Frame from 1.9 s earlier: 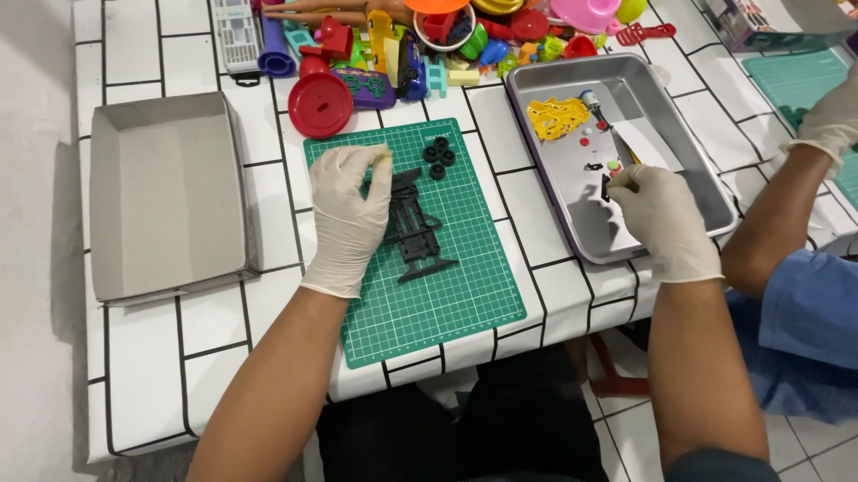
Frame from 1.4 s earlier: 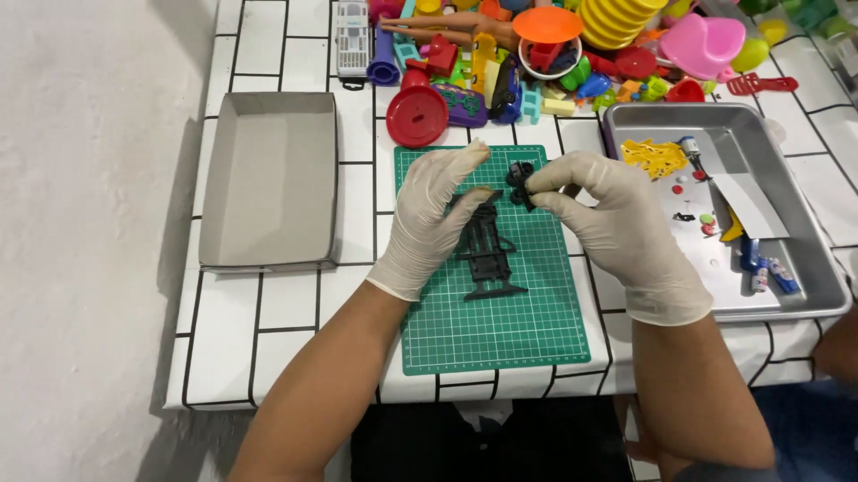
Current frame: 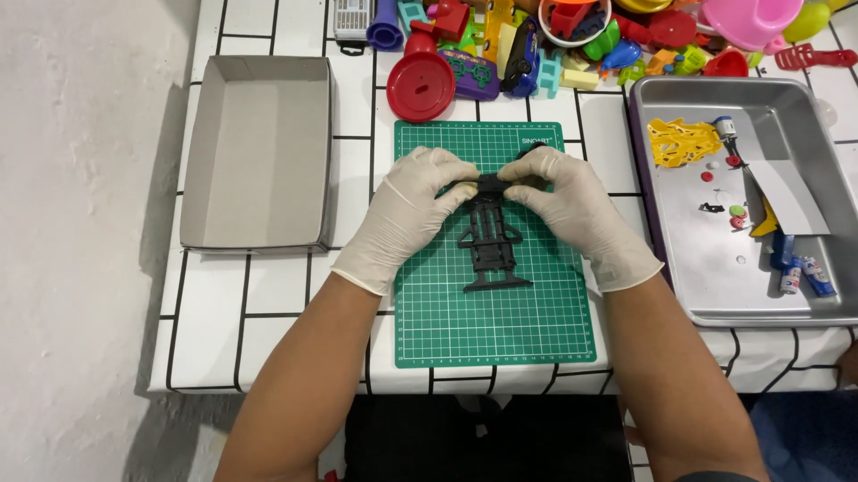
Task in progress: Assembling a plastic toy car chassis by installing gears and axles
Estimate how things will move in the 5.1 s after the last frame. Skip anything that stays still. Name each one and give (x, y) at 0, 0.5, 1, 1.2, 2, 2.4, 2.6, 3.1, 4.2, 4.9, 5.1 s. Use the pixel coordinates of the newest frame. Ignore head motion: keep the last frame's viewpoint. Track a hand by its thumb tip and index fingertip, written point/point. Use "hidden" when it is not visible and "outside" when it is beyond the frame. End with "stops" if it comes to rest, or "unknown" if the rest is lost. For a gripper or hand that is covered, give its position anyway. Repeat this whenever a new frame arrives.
black toy car chassis: (489, 236) (490, 236) (489, 237) (490, 236) (501, 231) (498, 234) (494, 234) (488, 206) (487, 184) (490, 178) (501, 177)
small black plastic cover piece: (489, 182) (484, 184) (482, 185) (483, 185) (483, 184) (476, 187) (478, 186) (486, 156) (497, 148) (510, 147) (512, 154)
left hand: (478, 189)/(484, 177) (473, 197)/(472, 185) (472, 202)/(471, 191) (470, 200)/(469, 192) (470, 195)/(461, 198) (469, 200)/(446, 208) (467, 199)/(450, 207) (471, 171)/(475, 159) (474, 155)/(471, 140) (429, 157)/(460, 123) (495, 173)/(487, 137)
right hand: (508, 194)/(500, 172) (502, 199)/(495, 179) (499, 200)/(492, 183) (501, 197)/(492, 183) (498, 196)/(490, 187) (498, 199)/(489, 187) (494, 200)/(487, 184) (501, 174)/(504, 150) (508, 167)/(515, 155) (521, 163)/(531, 148) (516, 167)/(527, 147)

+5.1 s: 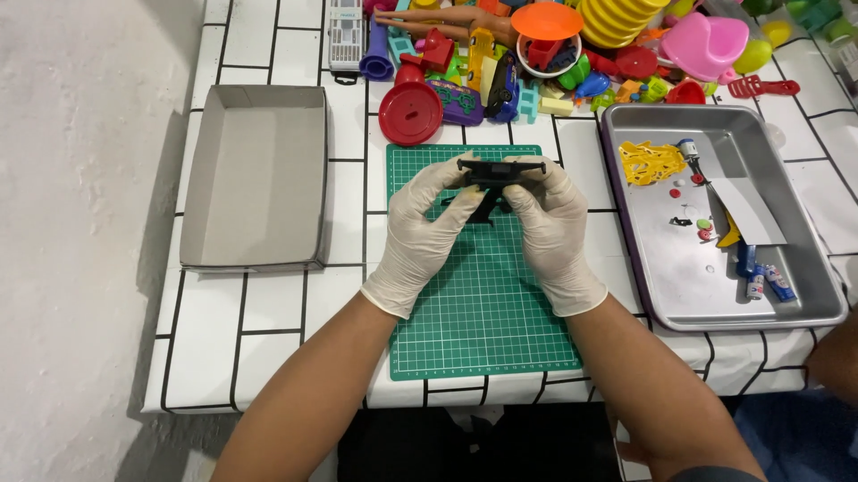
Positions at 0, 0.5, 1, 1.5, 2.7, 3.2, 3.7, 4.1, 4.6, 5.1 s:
left hand: (482, 190)/(475, 157) (471, 186)/(473, 160) (477, 192)/(470, 157) (468, 185)/(464, 157) (470, 179)/(458, 157) (470, 178)/(466, 164) (482, 192)/(473, 163) (472, 188)/(467, 167) (479, 187)/(475, 163) (471, 184)/(466, 163)

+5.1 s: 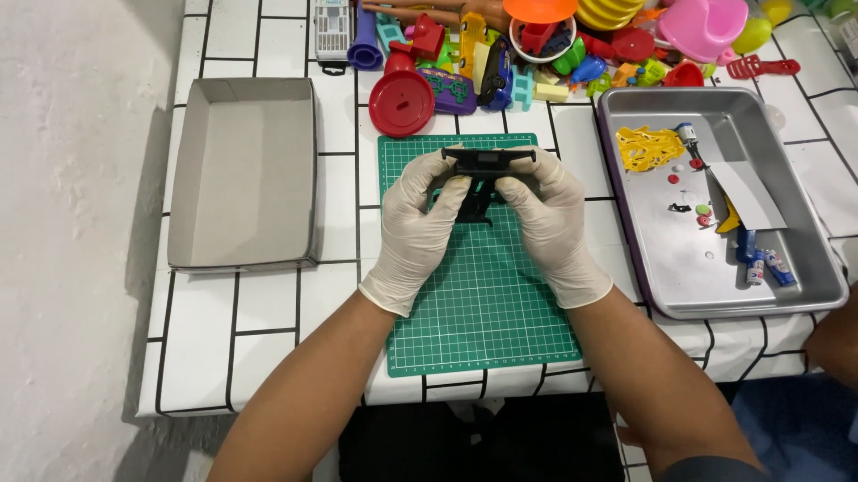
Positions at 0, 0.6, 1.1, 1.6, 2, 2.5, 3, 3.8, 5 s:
black toy car chassis: (479, 190) (472, 214) (469, 214) (467, 218) (471, 228) (470, 223) (467, 230) (487, 249) (487, 249)
small black plastic cover piece: (485, 163) (473, 161) (468, 167) (465, 172) (467, 181) (469, 180) (465, 188) (484, 195) hidden
left hand: (465, 175)/(459, 154) (468, 172)/(466, 177) (452, 169)/(453, 177) (454, 168)/(453, 179) (469, 176)/(460, 188) (455, 177)/(455, 185) (448, 189)/(445, 192) (474, 185)/(470, 180) (486, 179)/(483, 178)
right hand: (499, 179)/(503, 166) (489, 175)/(488, 169) (499, 159)/(489, 160) (471, 190)/(471, 158) (470, 204)/(462, 174) (505, 174)/(492, 145) (533, 170)/(522, 163) (551, 176)/(546, 169) (726, 178)/(719, 170)

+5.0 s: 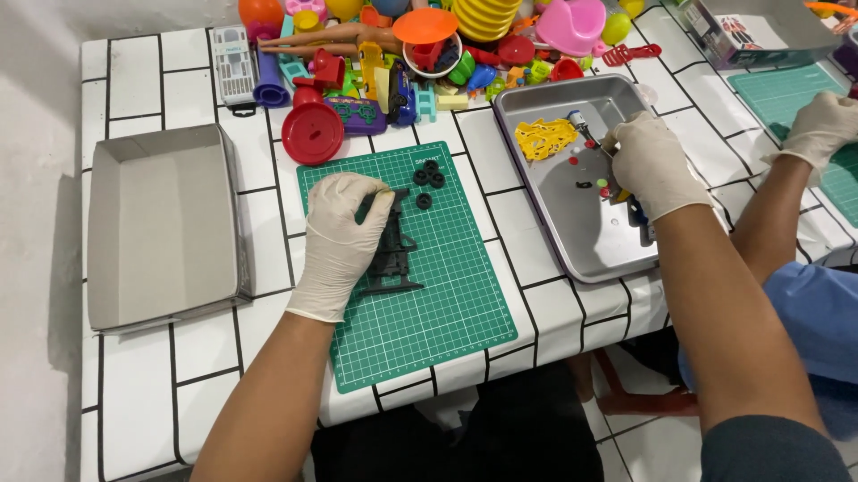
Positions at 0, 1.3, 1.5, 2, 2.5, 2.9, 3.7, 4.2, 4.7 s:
black toy wheel: (424, 201) (424, 201) (424, 201) (424, 201) (408, 186) (393, 171) (363, 180) (369, 185) (370, 184)
thin metal axle: hidden hidden (586, 227) (566, 217) (545, 205) (527, 195) (386, 190) stops
left hand: (392, 191)/(388, 190) (397, 197)/(392, 199) (410, 205)/(404, 196) (407, 206)/(404, 193) (431, 210)/(425, 198) (409, 183)/(399, 155) (360, 178)/(365, 167) (370, 182)/(370, 180) (369, 182)/(371, 180)
right hand: (617, 154)/(611, 147) (596, 176)/(595, 186) (582, 212)/(580, 222) (577, 229)/(589, 241) (578, 243)/(583, 241) (526, 199)/(525, 170) (400, 197)/(386, 182) (400, 200)/(388, 195) (402, 199)/(390, 195)

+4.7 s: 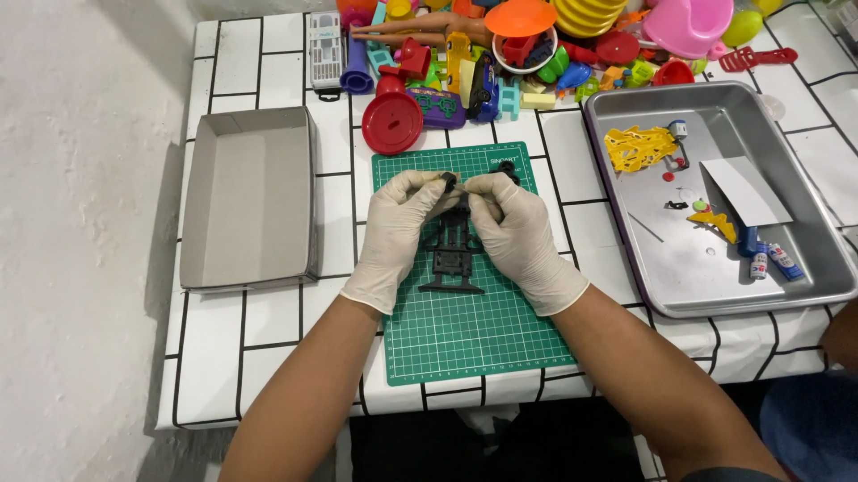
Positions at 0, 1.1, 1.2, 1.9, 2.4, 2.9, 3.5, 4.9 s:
black toy wheel: (448, 181) (457, 186) (458, 184) (445, 179) (421, 177) (473, 201) (608, 237) (608, 237)
black toy wheel: (496, 179) (496, 179) (496, 179) (496, 179) (496, 179) (496, 179) (496, 179) (435, 164)
thin metal axle: (461, 191) (469, 195) (468, 194) (459, 201) (450, 188) (489, 232) (511, 196) hidden
thin metal axle: (646, 228) (646, 228) (646, 228) (646, 228) (646, 228) (646, 228) (646, 228) (536, 176)
left hand: (448, 179)/(449, 176) (461, 191)/(457, 186) (461, 190)/(456, 184) (448, 180)/(440, 156) (423, 169)/(423, 160) (478, 207)/(471, 192) (476, 203)/(471, 192) (429, 152)/(437, 151)
right hand: (477, 198)/(466, 193) (478, 199)/(468, 192) (479, 197)/(468, 192) (480, 184)/(470, 167) (489, 196)/(465, 186) (475, 205)/(469, 188) (522, 195)/(508, 185) (527, 180)/(525, 136)

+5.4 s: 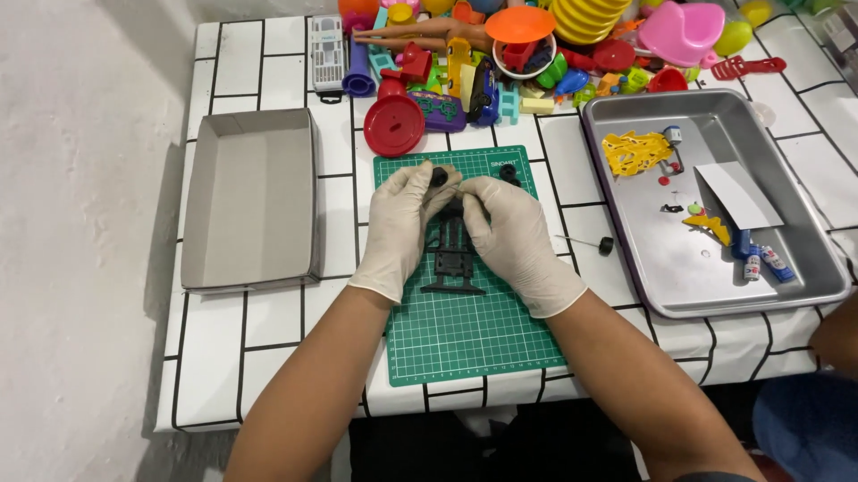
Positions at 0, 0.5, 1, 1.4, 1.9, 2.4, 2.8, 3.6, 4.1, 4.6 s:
black toy wheel: (438, 177) (443, 179) (456, 180) (455, 173) (514, 192) (525, 291) stops
thin metal axle: (457, 193) (457, 188) (464, 191) (470, 194) (528, 195) (540, 268) stops
small silver motor with blue end: (673, 135) (673, 135) (673, 135) (673, 135) (673, 135) (673, 135) (673, 135) (673, 135) (675, 127) (537, 179)
left hand: (432, 162)/(438, 171) (438, 165)/(443, 175) (454, 180)/(453, 180) (453, 170)/(445, 163) (454, 172)/(442, 161) (461, 212)/(453, 188) (465, 211)/(454, 187) (484, 189)/(482, 186) (496, 193)/(491, 184) (516, 216)/(517, 166)
right hand: (468, 200)/(457, 190) (469, 198)/(460, 190) (480, 200)/(467, 188) (469, 197)/(469, 172) (531, 203)/(534, 205) (523, 225)/(524, 219) (516, 221)/(518, 209) (677, 171)/(667, 171) (669, 138)/(667, 136) (539, 183)/(538, 172)

